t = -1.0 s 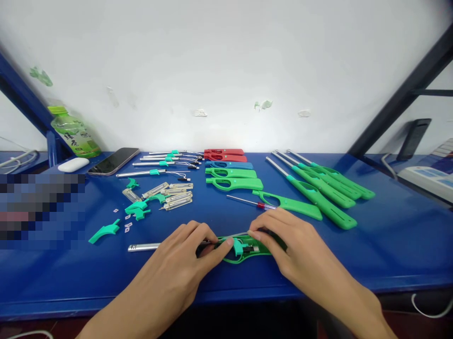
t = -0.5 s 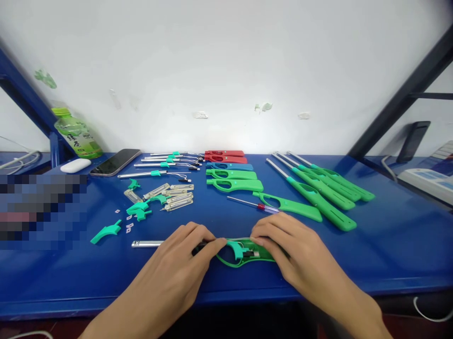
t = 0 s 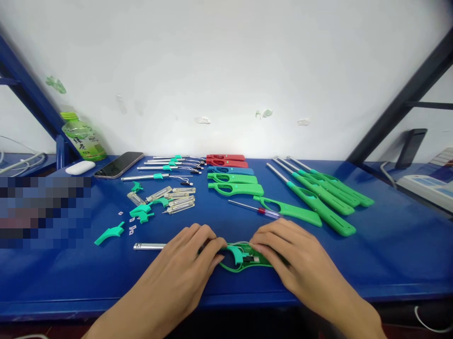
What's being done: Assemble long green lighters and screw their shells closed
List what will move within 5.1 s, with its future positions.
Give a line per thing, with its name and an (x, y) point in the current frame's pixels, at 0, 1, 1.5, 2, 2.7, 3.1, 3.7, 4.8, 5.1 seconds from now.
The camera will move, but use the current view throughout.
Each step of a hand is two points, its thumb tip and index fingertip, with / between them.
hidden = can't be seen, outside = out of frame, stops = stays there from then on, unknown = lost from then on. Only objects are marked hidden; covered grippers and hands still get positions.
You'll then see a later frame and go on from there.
clear lighter gas tank: (181, 207) (176, 209) (193, 209) (236, 218) (242, 232) (242, 234) (235, 244) (270, 240) (270, 240)
tiny white plastic clip: hidden hidden (133, 228) (145, 214) (227, 227) (228, 231) (224, 244) (257, 239) (256, 240)
left hand: (216, 255)/(227, 247) (127, 218)/(135, 219) (133, 224)/(135, 228) (144, 215)/(144, 218) (229, 222)/(230, 231) (232, 226)/(231, 231) (232, 240)/(197, 247) (241, 239)/(248, 247) (241, 240)/(248, 249)
right hand: (258, 245)/(251, 248) (181, 213)/(178, 204) (216, 208)/(200, 208) (239, 225)/(227, 215) (249, 237)/(236, 223) (251, 237)/(236, 222) (253, 242)/(228, 231) (274, 235)/(261, 241) (272, 237)/(258, 241)

